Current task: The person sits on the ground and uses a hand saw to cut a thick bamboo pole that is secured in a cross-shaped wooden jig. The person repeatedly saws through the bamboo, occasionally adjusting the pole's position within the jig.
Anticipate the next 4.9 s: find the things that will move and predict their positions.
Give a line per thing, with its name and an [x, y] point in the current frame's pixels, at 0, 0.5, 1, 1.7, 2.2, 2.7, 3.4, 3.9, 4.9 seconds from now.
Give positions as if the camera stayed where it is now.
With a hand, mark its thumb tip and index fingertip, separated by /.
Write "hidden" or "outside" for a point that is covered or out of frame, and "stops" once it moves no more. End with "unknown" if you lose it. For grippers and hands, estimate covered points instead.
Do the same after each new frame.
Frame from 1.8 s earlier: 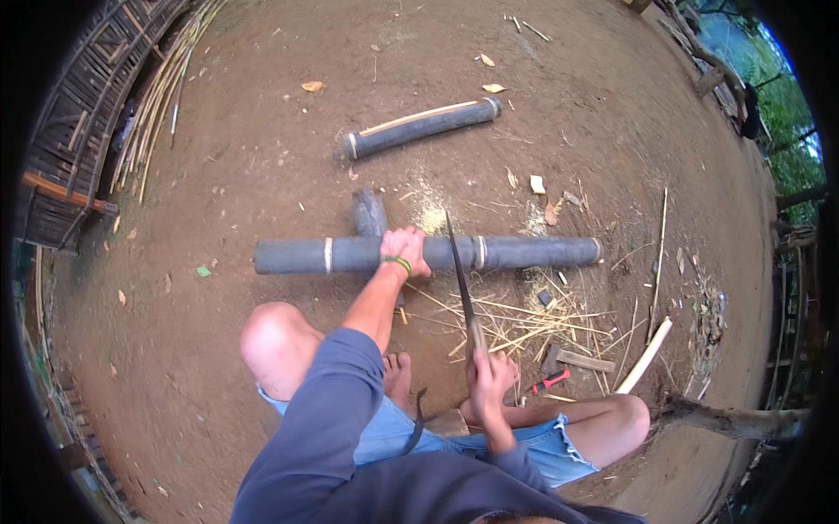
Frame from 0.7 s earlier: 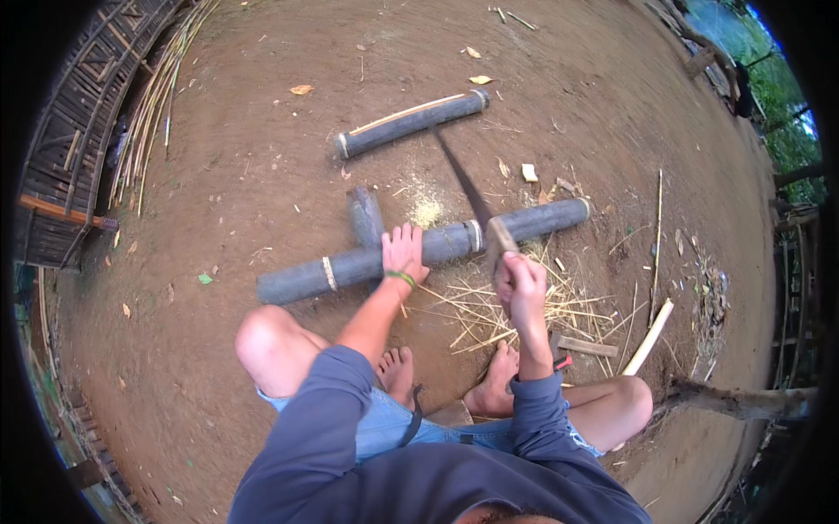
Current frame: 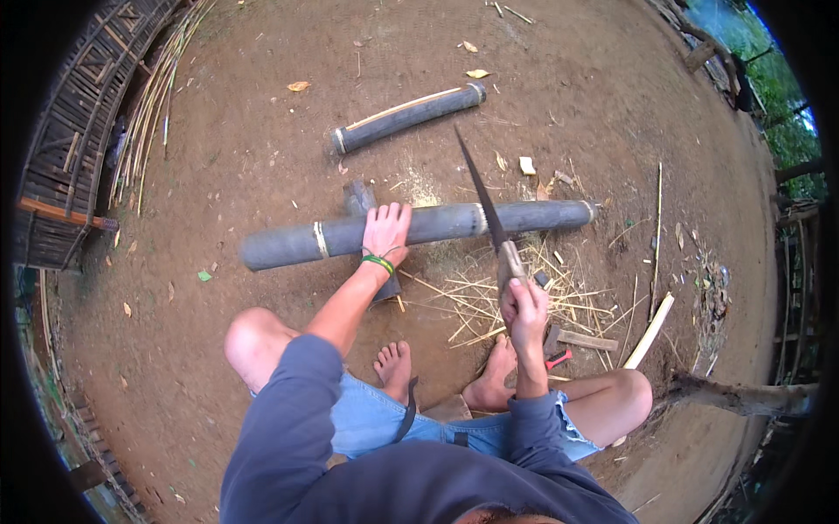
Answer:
long thick bamboo pole: [421, 225] [430, 232] [432, 223] [430, 224] [435, 233] [442, 263] [433, 238] [434, 236] [436, 219]
hand saw with wooden handle: [494, 223] [462, 258] [458, 238] [458, 244] [459, 234] [483, 273] [515, 237] [462, 261] [597, 285]
left hand: [409, 246]/[407, 209] [418, 256]/[406, 217] [425, 244]/[416, 212] [426, 241]/[413, 215] [428, 252]/[424, 222] [431, 284]/[426, 245] [416, 252]/[416, 221] [417, 257]/[410, 223] [416, 239]/[410, 209]
right hand: [516, 279]/[513, 301] [473, 299]/[470, 316] [473, 272]/[469, 294] [468, 279]/[464, 291] [466, 265]/[463, 286] [501, 317]/[496, 336] [533, 292]/[527, 312] [476, 304]/[474, 322] [482, 240]/[497, 207]

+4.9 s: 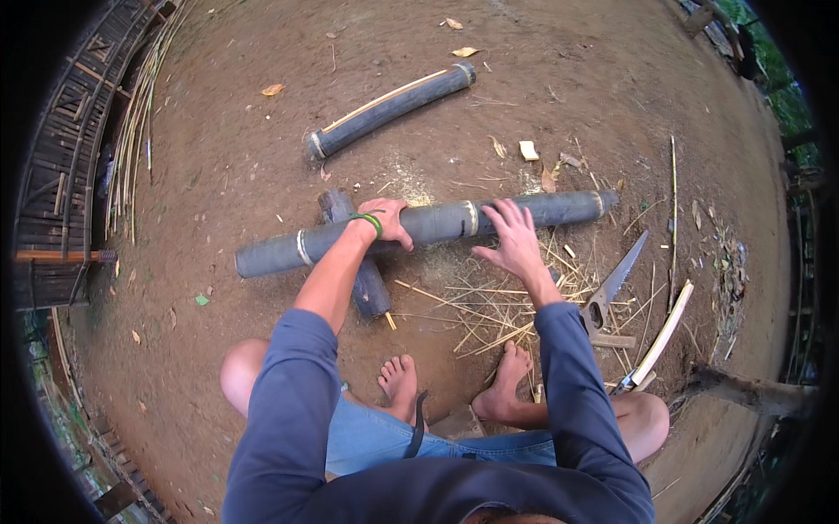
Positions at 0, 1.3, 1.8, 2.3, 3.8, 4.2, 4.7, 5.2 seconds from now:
long thick bamboo pole: [427, 224] [426, 225] [431, 231] [445, 260] [424, 236] [427, 246] [425, 243] [423, 234]
hand saw with wooden handle: [611, 286] [611, 286] [611, 286] [613, 288] [616, 277] [587, 252] [461, 269] [452, 261]
left hand: [408, 248]/[399, 214] [422, 250]/[408, 215] [420, 255]/[411, 218] [413, 286]/[414, 240] [410, 265]/[397, 221] [417, 272]/[407, 232] [420, 265]/[410, 229] [421, 256]/[405, 222]
right hand: [480, 243]/[494, 204] [471, 202]/[483, 209] [471, 213]/[481, 208] [564, 310]/[589, 311] [590, 278]/[599, 289] [569, 318]/[567, 313] [491, 318]/[487, 326] [475, 299]/[471, 304]

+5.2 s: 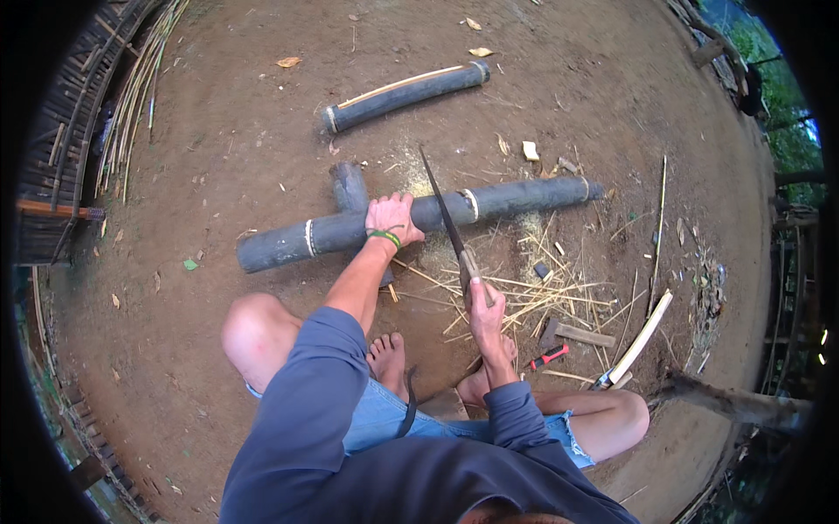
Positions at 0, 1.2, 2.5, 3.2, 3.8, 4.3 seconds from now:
long thick bamboo pole: [423, 215] [428, 205] [444, 230] [451, 220] [443, 220] [434, 225]
hand saw with wooden handle: [455, 238] [443, 214] [462, 279] [470, 262] [492, 245] [473, 293]
left hand: [419, 236]/[407, 201] [421, 225]/[413, 191] [409, 250]/[410, 217] [412, 247]/[405, 213] [422, 243]/[413, 207] [427, 244]/[417, 210]
right hand: [471, 279]/[465, 285] [451, 259]/[443, 274] [440, 288]/[434, 301] [446, 270]/[444, 283] [491, 300]/[477, 309] [486, 342]/[480, 347]

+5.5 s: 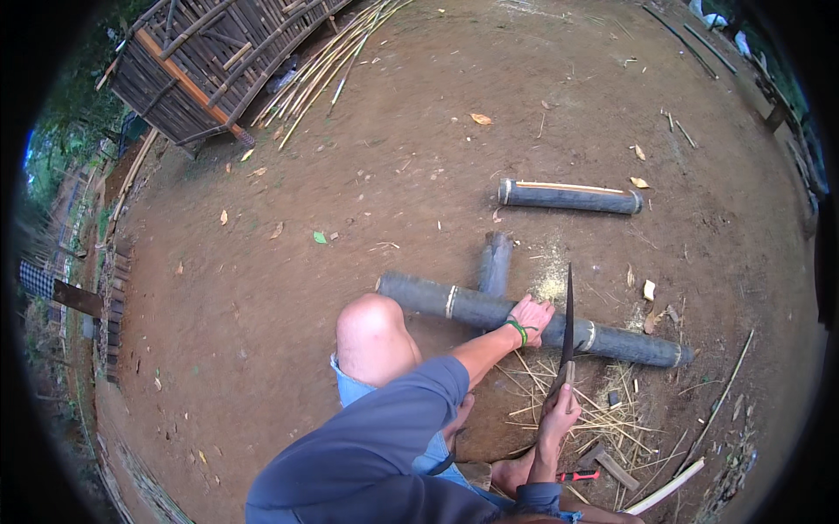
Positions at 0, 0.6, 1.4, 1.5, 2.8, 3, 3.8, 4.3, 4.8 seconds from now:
long thick bamboo pole: [540, 324] [538, 318] [543, 321] [546, 324] [549, 313] stops
hand saw with wooden handle: [568, 351] [561, 345] [565, 338] [567, 341] [564, 343] [565, 331] [592, 359] [571, 341] [565, 343]
left hand: [535, 344]/[546, 313] [534, 337]/[544, 303] [530, 335]/[543, 303] [530, 336]/[544, 304] [540, 330]/[543, 304] [541, 322]/[543, 298] [538, 326]/[541, 296] [542, 320]/[549, 287] [542, 324]/[547, 294]
right hand: [569, 384]/[556, 403] [553, 389]/[540, 405] [568, 375]/[547, 390] [576, 375]/[552, 391] [559, 381]/[544, 395] [558, 375]/[544, 388] [586, 416]/[565, 430] [562, 382]/[547, 394] [556, 376]/[543, 387]

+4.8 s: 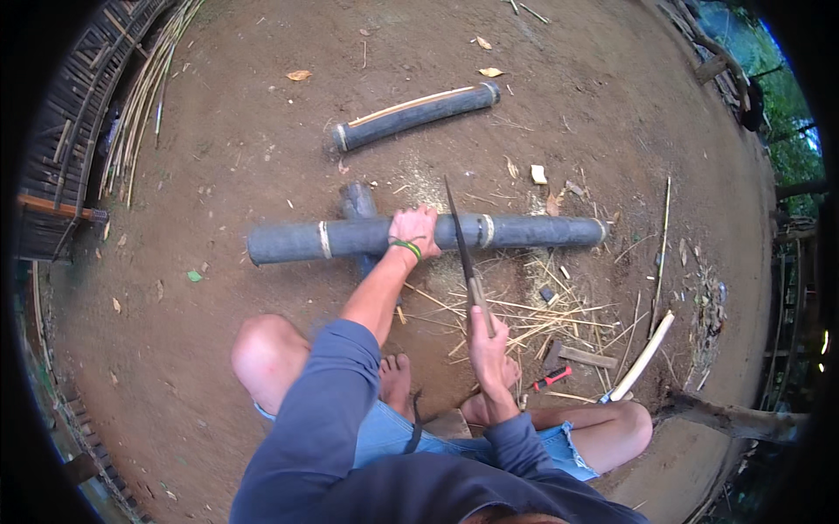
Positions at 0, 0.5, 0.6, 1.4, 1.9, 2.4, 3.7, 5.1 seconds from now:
long thick bamboo pole: [437, 232] [436, 242] [437, 249] [443, 247] [442, 241] [439, 234] [438, 233] [439, 241]
hand saw with wooden handle: [467, 265] [463, 252] [463, 260] [468, 264] [470, 248] [493, 283] [472, 268] [502, 287]
left hand: [437, 251]/[430, 219] [436, 261]/[424, 234] [437, 268]/[423, 242] [435, 263]/[432, 235] [434, 262]/[429, 231] [432, 257]/[422, 225] [439, 258]/[429, 227] [428, 260]/[427, 225]
right hand: [473, 303]/[466, 317] [469, 276]/[465, 298] [473, 285]/[470, 306] [473, 303]/[473, 305] [475, 268]/[473, 283] [488, 312]/[481, 320] [481, 305]/[476, 315] [511, 320]/[502, 342]

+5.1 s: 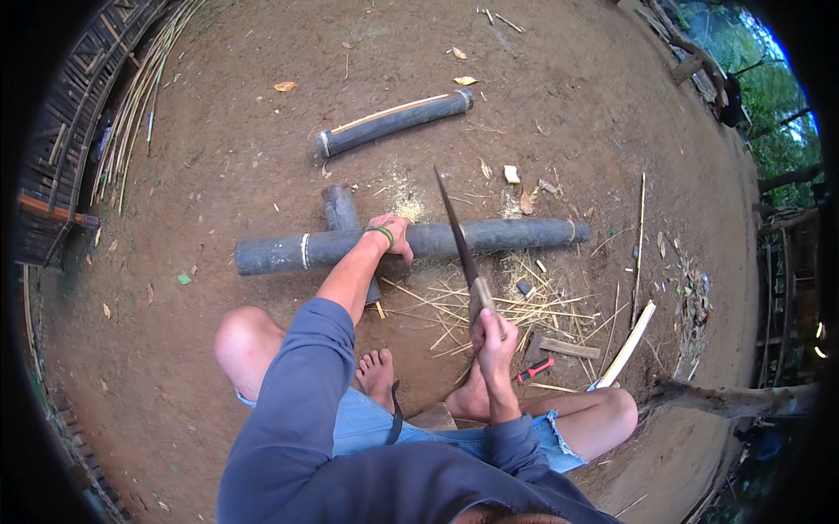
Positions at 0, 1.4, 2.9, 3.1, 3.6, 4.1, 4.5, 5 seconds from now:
hand saw with wooden handle: [468, 265] [572, 293] [577, 270] stops
left hand: [407, 259]/[405, 227] [415, 260]/[408, 227] [359, 275]/[352, 238] [364, 273]/[357, 234] [349, 265]/[346, 217] [365, 267]/[364, 226] [369, 275]/[360, 232] [360, 266]/[361, 221]
right hand: [486, 307]/[479, 329] [561, 293]/[555, 303] [423, 192]/[432, 163] [484, 256]/[476, 220] [465, 262]/[473, 220] [464, 261]/[457, 223] [455, 266]/[453, 222] [461, 247]/[449, 216]

